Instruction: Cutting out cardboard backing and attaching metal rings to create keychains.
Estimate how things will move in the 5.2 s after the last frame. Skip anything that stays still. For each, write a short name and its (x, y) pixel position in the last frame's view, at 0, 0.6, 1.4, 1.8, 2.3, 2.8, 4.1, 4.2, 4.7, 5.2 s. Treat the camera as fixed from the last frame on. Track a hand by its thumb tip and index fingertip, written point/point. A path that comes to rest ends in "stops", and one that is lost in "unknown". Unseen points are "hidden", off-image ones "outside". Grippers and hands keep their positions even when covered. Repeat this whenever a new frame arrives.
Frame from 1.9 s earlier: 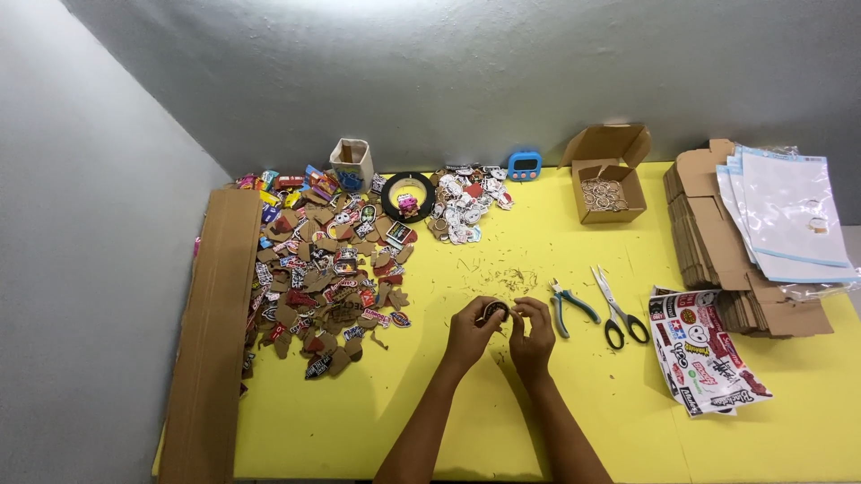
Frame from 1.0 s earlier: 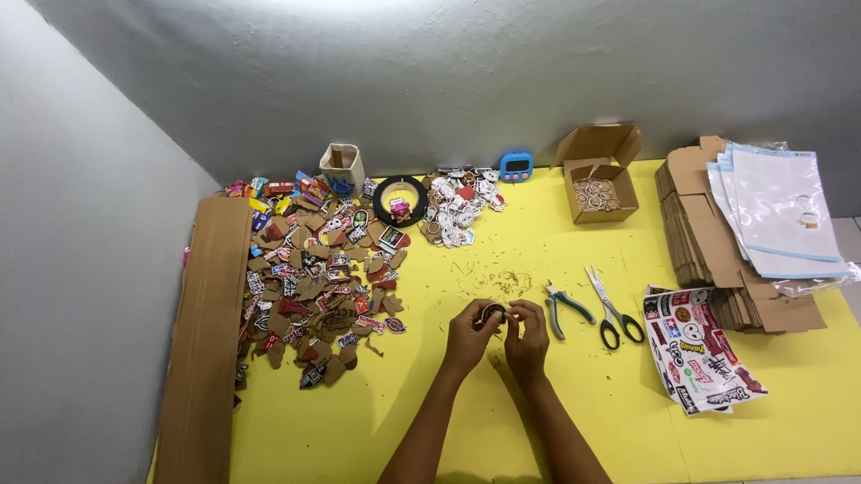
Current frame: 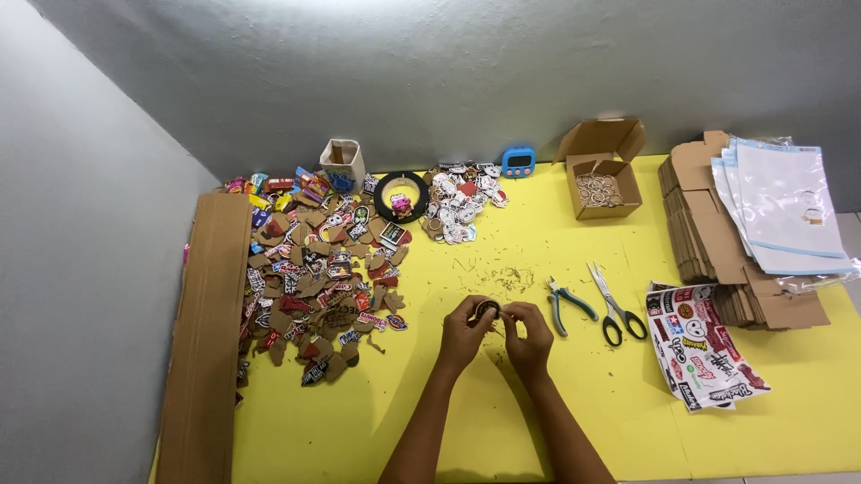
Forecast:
right hand: (502, 308)/(502, 311) (509, 309)/(507, 311) (504, 310)/(505, 311) (501, 309)/(502, 312) (511, 304)/(511, 309) (497, 310)/(498, 312) (504, 301)/(511, 286) (503, 300)/(507, 290) (500, 303)/(505, 298) (500, 304)/(505, 299)

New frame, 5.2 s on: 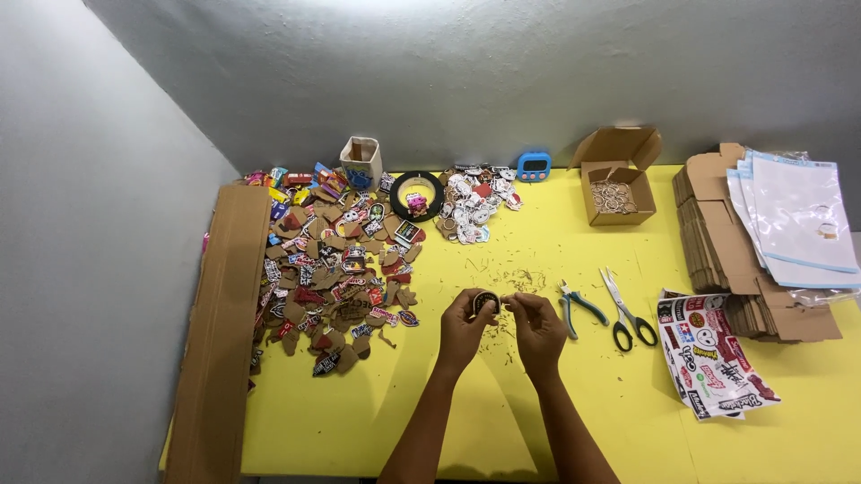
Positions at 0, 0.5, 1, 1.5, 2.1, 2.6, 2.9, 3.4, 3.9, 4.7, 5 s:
black arch-shaped sticker on cardboard: (487, 304) (485, 304) (482, 306) (486, 303) (492, 307) (508, 310) (506, 312) (504, 307) (489, 295) (496, 311) (498, 322)
left hand: (491, 304)/(491, 298) (489, 304)/(489, 297) (485, 303)/(487, 297) (490, 302)/(491, 297) (497, 306)/(498, 300) (515, 309)/(517, 304) (514, 313)/(516, 307) (508, 307)/(509, 300) (495, 296)/(496, 290) (499, 305)/(496, 297) (490, 288)/(484, 274)
right hand: (513, 303)/(518, 299) (508, 302)/(511, 302) (498, 304)/(501, 308) (503, 305)/(502, 307) (509, 304)/(508, 307) (526, 304)/(527, 308) (518, 309)/(523, 310) (525, 310)/(526, 312) (543, 311)/(538, 313) (534, 310)/(538, 311) (535, 304)/(544, 303)

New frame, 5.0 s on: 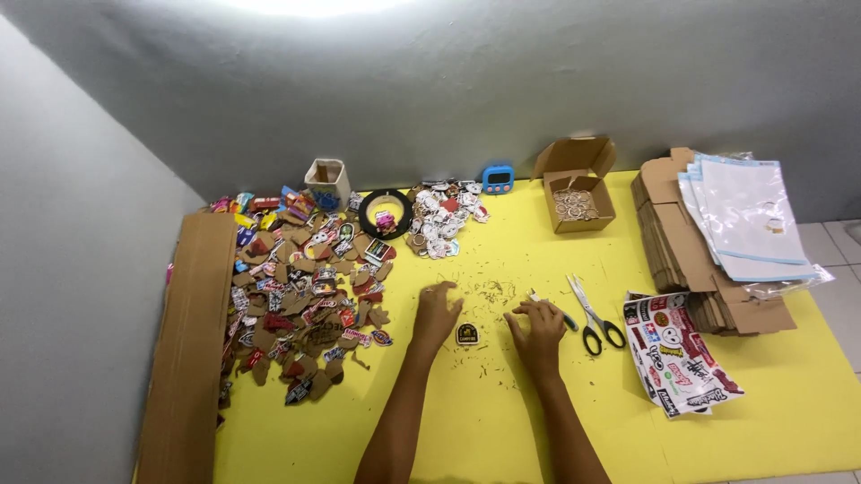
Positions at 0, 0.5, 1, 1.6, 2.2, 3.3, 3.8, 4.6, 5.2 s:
metal key ring: hidden hidden hidden (573, 193) (540, 234) (496, 293) (492, 297) (478, 312) (471, 314)
left hand: (461, 303)/(455, 289) (467, 290)/(449, 266) (470, 286)/(453, 264) (466, 286)/(451, 265) (467, 297)/(455, 273) (490, 301)/(497, 292) (487, 314)/(492, 294) (473, 320)/(477, 314) (468, 320)/(468, 315)
right hand: (506, 316)/(515, 314) (580, 222)/(582, 216) (580, 213)/(568, 208) (579, 197)/(578, 193) (545, 237)/(544, 223) (498, 298)/(496, 282) (496, 306)/(495, 289) (487, 311)/(483, 299) (479, 314)/(476, 308)

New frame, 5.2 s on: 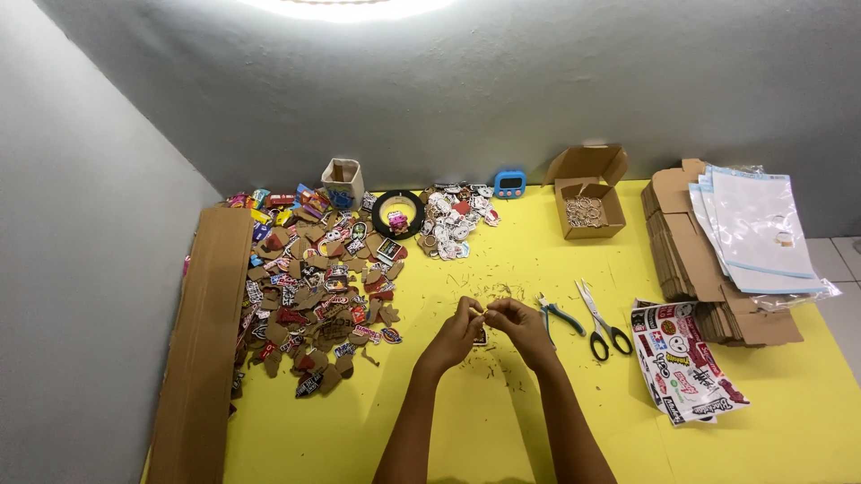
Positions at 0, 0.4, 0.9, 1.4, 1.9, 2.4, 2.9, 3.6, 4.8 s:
teal-handled pliers: (553, 315) (553, 315) (553, 315) (553, 315) (553, 315) (553, 315) (550, 313) (506, 317) (504, 318)
left hand: (479, 319)/(479, 314) (484, 317)/(481, 316) (485, 314)/(484, 308) (489, 313)/(489, 308) (490, 314)/(489, 308) (486, 317)/(485, 313) (472, 316)/(470, 312) (475, 315)/(461, 305) (478, 316)/(458, 309)
right hand: (489, 314)/(487, 308) (484, 321)/(493, 321) (489, 318)/(495, 314) (495, 312)/(508, 313) (494, 312)/(508, 315) (492, 317)/(506, 318) (537, 337)/(568, 309) (488, 330)/(509, 315) (492, 322)/(508, 314)

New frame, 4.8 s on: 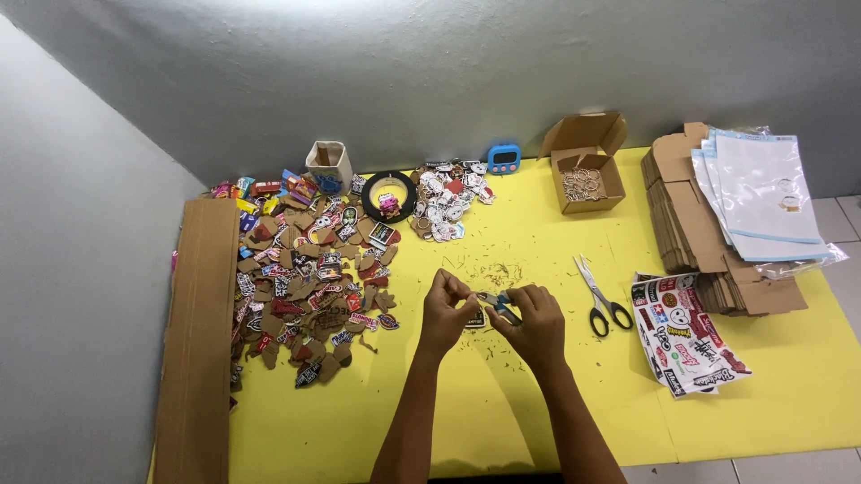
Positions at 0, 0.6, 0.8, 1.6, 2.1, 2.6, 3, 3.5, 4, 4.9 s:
metal key ring: (475, 296) (472, 292) (473, 292) (475, 292) (474, 299) (479, 302) (487, 296) (492, 296) (492, 288) (493, 285)
left hand: (475, 300)/(454, 294) (473, 294)/(452, 290) (474, 296)/(454, 292) (474, 295)/(455, 291) (471, 301)/(456, 289) (479, 303)/(459, 290) (488, 297)/(485, 292) (493, 301)/(494, 296) (492, 293)/(490, 289) (490, 291)/(491, 285)

